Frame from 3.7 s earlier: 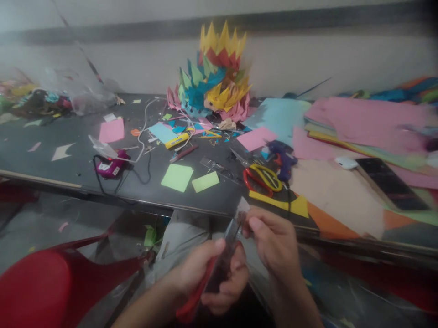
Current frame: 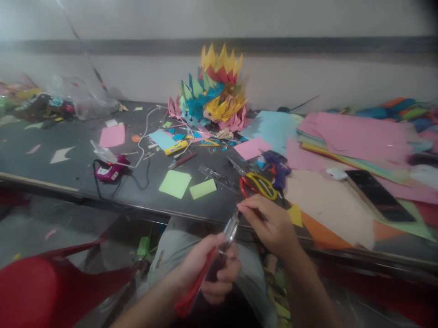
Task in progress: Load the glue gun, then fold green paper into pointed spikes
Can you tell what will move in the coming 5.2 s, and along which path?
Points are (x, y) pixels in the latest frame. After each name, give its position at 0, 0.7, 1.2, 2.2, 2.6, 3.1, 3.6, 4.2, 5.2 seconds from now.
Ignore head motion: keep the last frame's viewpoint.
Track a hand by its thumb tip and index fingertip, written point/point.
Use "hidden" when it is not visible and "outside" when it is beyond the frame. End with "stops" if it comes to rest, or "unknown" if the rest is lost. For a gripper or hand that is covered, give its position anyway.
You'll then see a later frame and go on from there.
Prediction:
red utility knife: (212, 261) (211, 263) (214, 264) (217, 263) (215, 267) (218, 274) (218, 280) (218, 277) (204, 256)
left hand: (224, 234)/(228, 257) (225, 235)/(226, 257) (227, 237)/(228, 259) (230, 241)/(231, 263) (229, 236)/(230, 256) (238, 241)/(234, 259) (241, 256)/(236, 275) (239, 259)/(234, 274) (218, 237)/(217, 257)
right hand: (242, 207)/(238, 209) (243, 208)/(237, 215) (243, 208)/(240, 215) (256, 195)/(251, 196) (283, 213)/(279, 206) (302, 238)/(300, 223) (251, 226)/(250, 233) (255, 217)/(257, 225) (335, 246)/(326, 243)

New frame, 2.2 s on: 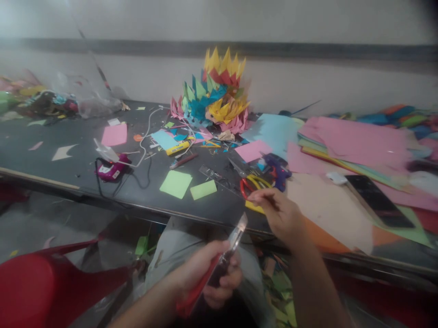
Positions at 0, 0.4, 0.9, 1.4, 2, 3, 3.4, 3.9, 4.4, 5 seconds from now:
red utility knife: (216, 264) (214, 268) (218, 275) (218, 281) (217, 278) (204, 256) (209, 274) (209, 276) (204, 265) (216, 261)
left hand: (230, 242)/(230, 264) (230, 237)/(230, 258) (238, 242)/(233, 260) (241, 257)/(235, 276) (239, 260)/(233, 275) (218, 237)/(217, 258) (235, 253)/(230, 268) (234, 259)/(226, 274) (221, 248)/(217, 268) (228, 263)/(218, 267)
right hand: (256, 197)/(252, 198) (283, 216)/(279, 208) (301, 241)/(300, 227) (251, 228)/(250, 235) (255, 219)/(257, 227) (334, 250)/(325, 247) (251, 235)/(241, 227) (245, 238)/(244, 249) (273, 219)/(273, 224) (249, 238)/(237, 229)

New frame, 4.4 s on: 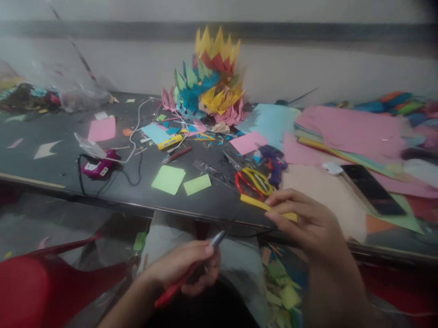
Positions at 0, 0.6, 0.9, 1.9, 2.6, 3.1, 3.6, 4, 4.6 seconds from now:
red utility knife: (197, 262) (211, 256) (214, 254) (212, 235) (247, 197) (237, 189) (238, 189) (321, 203) (350, 213)
left hand: (215, 245)/(211, 264) (223, 258)/(213, 262) (223, 257)/(212, 261) (214, 234)/(221, 232) (202, 192)/(201, 179) (199, 189)/(199, 180) (195, 187)/(197, 179) (243, 191)/(238, 195) (282, 182)/(270, 181)
right hand: (269, 212)/(269, 218) (244, 232)/(232, 223) (247, 230)/(238, 236) (220, 241)/(218, 219) (240, 212)/(244, 196) (236, 198)/(238, 185) (237, 198)/(239, 186) (300, 202)/(313, 200) (340, 212)/(342, 210)

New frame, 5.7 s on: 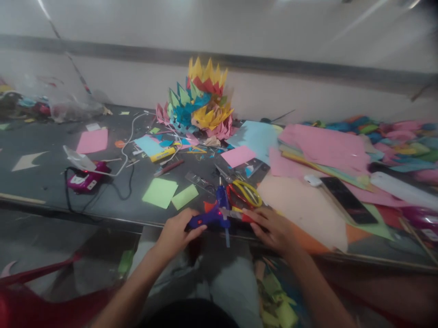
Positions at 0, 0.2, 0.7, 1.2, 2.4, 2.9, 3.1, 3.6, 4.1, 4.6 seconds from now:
red utility knife: (246, 218) (248, 220) (248, 217) (248, 215) (247, 211) (250, 212) (254, 213) stops
right hand: (254, 221)/(242, 210) (253, 221)/(242, 212) (253, 221)/(244, 211) (253, 218)/(245, 207) (250, 216)/(244, 202) (265, 216)/(261, 198) (330, 202)/(320, 190) (351, 191)/(341, 181) (350, 193)/(341, 182) (354, 192)/(346, 183)

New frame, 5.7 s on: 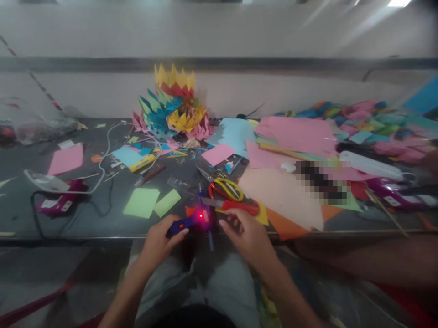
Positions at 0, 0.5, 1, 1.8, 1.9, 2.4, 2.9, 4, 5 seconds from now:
right hand: (224, 220)/(225, 213) (228, 210)/(219, 199) (227, 210)/(217, 197) (228, 210)/(219, 199) (229, 210)/(219, 197) (232, 210)/(222, 198) (233, 208)/(224, 197) (232, 211)/(220, 200) (235, 211)/(224, 200)

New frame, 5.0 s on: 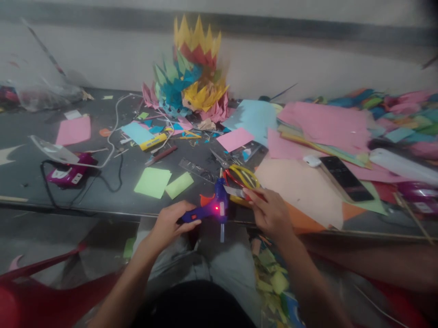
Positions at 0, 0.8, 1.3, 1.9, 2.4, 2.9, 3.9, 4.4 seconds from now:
red utility knife: (252, 195) (259, 186) (259, 198) (269, 198) (235, 204) (213, 221) (238, 204) (219, 216)
blue glue gun: (211, 210) (214, 210) (216, 218) (199, 207) (183, 183) (189, 189) (200, 203) (195, 201)
left hand: (199, 220)/(196, 212) (200, 222)/(197, 214) (208, 232)/(205, 222) (182, 217)/(179, 216) (177, 202)/(192, 210) unknown
right hand: (252, 201)/(241, 189) (259, 191)/(250, 178) (264, 204)/(251, 193) (268, 206)/(262, 189) (234, 212)/(233, 191) (218, 226)/(210, 206) (237, 215)/(236, 193) (221, 223)/(216, 205)

